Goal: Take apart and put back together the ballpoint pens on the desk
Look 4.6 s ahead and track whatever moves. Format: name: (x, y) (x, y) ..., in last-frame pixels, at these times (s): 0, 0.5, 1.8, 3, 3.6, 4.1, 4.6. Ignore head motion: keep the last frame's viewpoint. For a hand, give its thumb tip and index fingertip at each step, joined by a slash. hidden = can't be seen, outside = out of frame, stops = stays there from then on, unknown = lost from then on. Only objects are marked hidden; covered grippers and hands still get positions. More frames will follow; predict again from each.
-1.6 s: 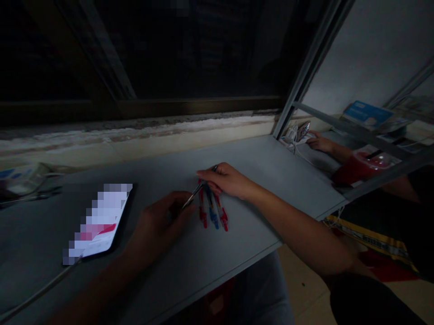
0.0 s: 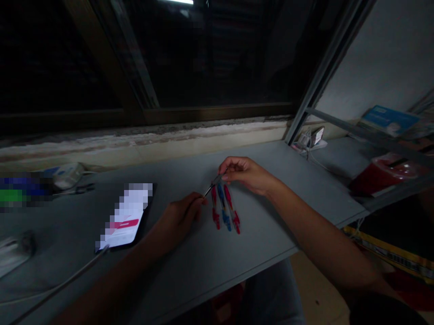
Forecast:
left hand: (202, 198)/(205, 208) (206, 201)/(201, 224) (208, 204)/(205, 219) (206, 200)/(205, 211) (205, 199)/(204, 212) (203, 197)/(202, 209) unknown
right hand: (221, 180)/(221, 174) (229, 178)/(231, 174) (222, 163)/(223, 159) (217, 174)/(226, 180) (217, 176)/(225, 179) (219, 182)/(223, 179) (214, 169)/(228, 180)

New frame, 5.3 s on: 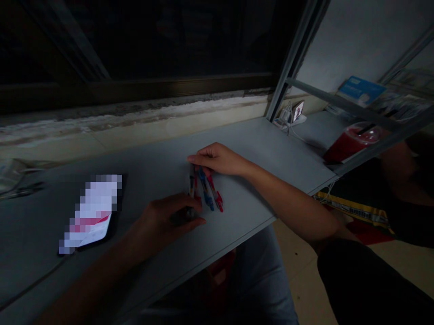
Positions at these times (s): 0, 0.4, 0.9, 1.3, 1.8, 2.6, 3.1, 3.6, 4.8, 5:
black ballpoint pen: (191, 190) (184, 182) (183, 182) (184, 188) (190, 188) (190, 188) (186, 185) (180, 185) (185, 184) (185, 184)
red ballpoint pen: (197, 188) (197, 188) (197, 188) (197, 188) (195, 187) (194, 186) (192, 184) (190, 182) hidden hidden
blue ballpoint pen: (206, 189) (206, 189) (206, 189) (206, 189) (200, 190) (207, 190) (201, 181) (199, 182) (192, 191) (192, 191)
red ballpoint pen: (214, 190) (214, 190) (214, 190) (214, 190) (211, 189) (201, 173) (207, 170) (204, 172) (192, 180) (190, 178)
left hand: (203, 219)/(201, 214) (199, 209)/(196, 208) (197, 209)/(194, 208) (199, 214)/(194, 209) (202, 215)/(201, 195) (205, 213)/(203, 196) (204, 207)/(209, 196) (201, 207)/(203, 195) (199, 208)/(200, 192) (199, 207)/(198, 191)
right hand: (184, 160)/(202, 171) (202, 167)/(216, 171) (208, 178)/(216, 180) (209, 178)/(216, 180) (201, 180)/(210, 182) (194, 158)/(204, 165) (194, 145)/(212, 163) (192, 150)/(212, 165) (186, 150)/(204, 168) (185, 149)/(203, 168)

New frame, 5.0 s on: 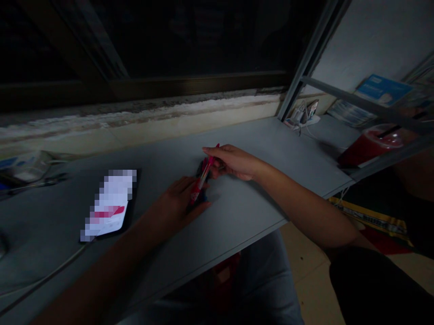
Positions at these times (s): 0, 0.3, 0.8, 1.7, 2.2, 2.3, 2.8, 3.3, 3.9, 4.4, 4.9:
blue ballpoint pen: (203, 188) (206, 187) (209, 190) (214, 186) stops
red ballpoint pen: (204, 175) (204, 174) (204, 174) (203, 174) (201, 170) (200, 168) (200, 168) (200, 170) (201, 175) (194, 174) (193, 174)
left hand: (209, 204)/(208, 188) (209, 207)/(209, 193) (211, 210)/(208, 189) (212, 209)/(209, 194) (193, 186)/(192, 178) (192, 186)/(192, 178) (192, 184)/(195, 179) (185, 185)/(194, 171) (195, 186)/(194, 192) (190, 182)/(190, 182) (189, 182)/(190, 182)
right hand: (198, 146)/(215, 166) (199, 145)/(216, 165) (198, 144)/(216, 164) (198, 145)/(213, 167) (198, 142)/(218, 165) (198, 143)/(221, 163) (198, 140)/(219, 165) (197, 153)/(224, 165) (200, 176)/(210, 177) (200, 162)/(208, 174) (204, 169)/(206, 167)

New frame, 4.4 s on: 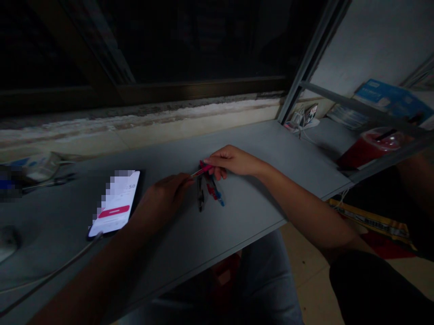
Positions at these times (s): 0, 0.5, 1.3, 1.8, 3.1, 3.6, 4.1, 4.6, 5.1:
red ballpoint pen: (197, 174) (196, 175) (196, 171) (196, 172) (193, 173) (196, 174) (193, 171) (206, 180) (205, 179)
left hand: (192, 182)/(193, 183) (192, 183)/(193, 182) (192, 181)/(192, 180) (194, 183)/(194, 182) (193, 181)/(191, 180) (191, 181)/(191, 179) (186, 180)/(186, 177) (212, 212)/(211, 206) (212, 210)/(210, 205)
right hand: (202, 163)/(210, 175) (206, 170)/(208, 168) (210, 165)/(209, 152) (213, 138)/(215, 132) (206, 160)/(214, 161) (204, 160)/(218, 172) (201, 159)/(220, 171) (198, 160)/(209, 170) (198, 162)/(209, 170)

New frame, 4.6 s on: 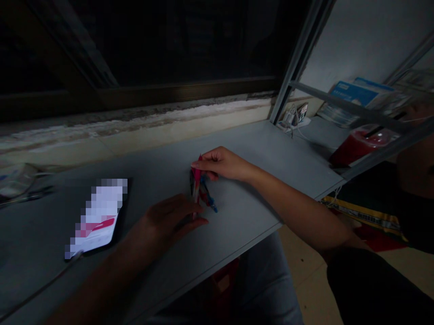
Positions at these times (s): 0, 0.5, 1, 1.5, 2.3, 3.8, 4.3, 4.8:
red ballpoint pen: (197, 187) (196, 185) (196, 185) (196, 186) (195, 185) (209, 177) (209, 180) (228, 180)
left hand: (204, 221)/(203, 214) (204, 219)/(202, 213) (203, 217)/(202, 209) (204, 217)/(203, 209) (203, 215)/(201, 211) (204, 217)/(209, 196) (203, 216)/(210, 198) (197, 206)/(203, 202)
right hand: (187, 167)/(200, 176) (187, 168)/(201, 176) (187, 168)/(203, 174) (186, 170)/(204, 175) (186, 173)/(202, 177) (201, 161)/(211, 167) (199, 163)/(212, 170) (211, 166)/(216, 165)

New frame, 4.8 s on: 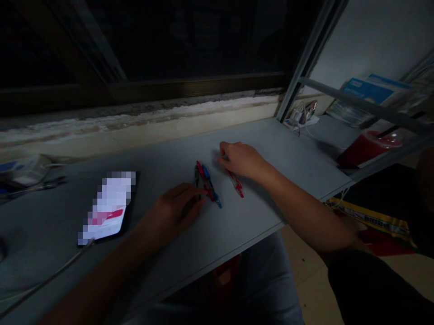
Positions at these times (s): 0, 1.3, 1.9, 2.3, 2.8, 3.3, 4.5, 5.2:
blue ballpoint pen: (212, 187) (206, 169) (203, 167) (202, 168) (196, 168) (194, 168) stops
left hand: (202, 201)/(207, 197) (195, 192)/(192, 176) (187, 188)/(190, 177) (187, 184)/(190, 181) (182, 181)/(185, 180) (182, 179)/(186, 181) (186, 184)/(190, 187) (185, 182)/(188, 185)
right hand: (216, 163)/(221, 161) (186, 173)/(204, 169) (199, 147)/(219, 169) (200, 154)/(221, 168) (203, 163)/(210, 154) (209, 157)/(215, 156) (203, 151)/(216, 161) (204, 157)/(210, 159)

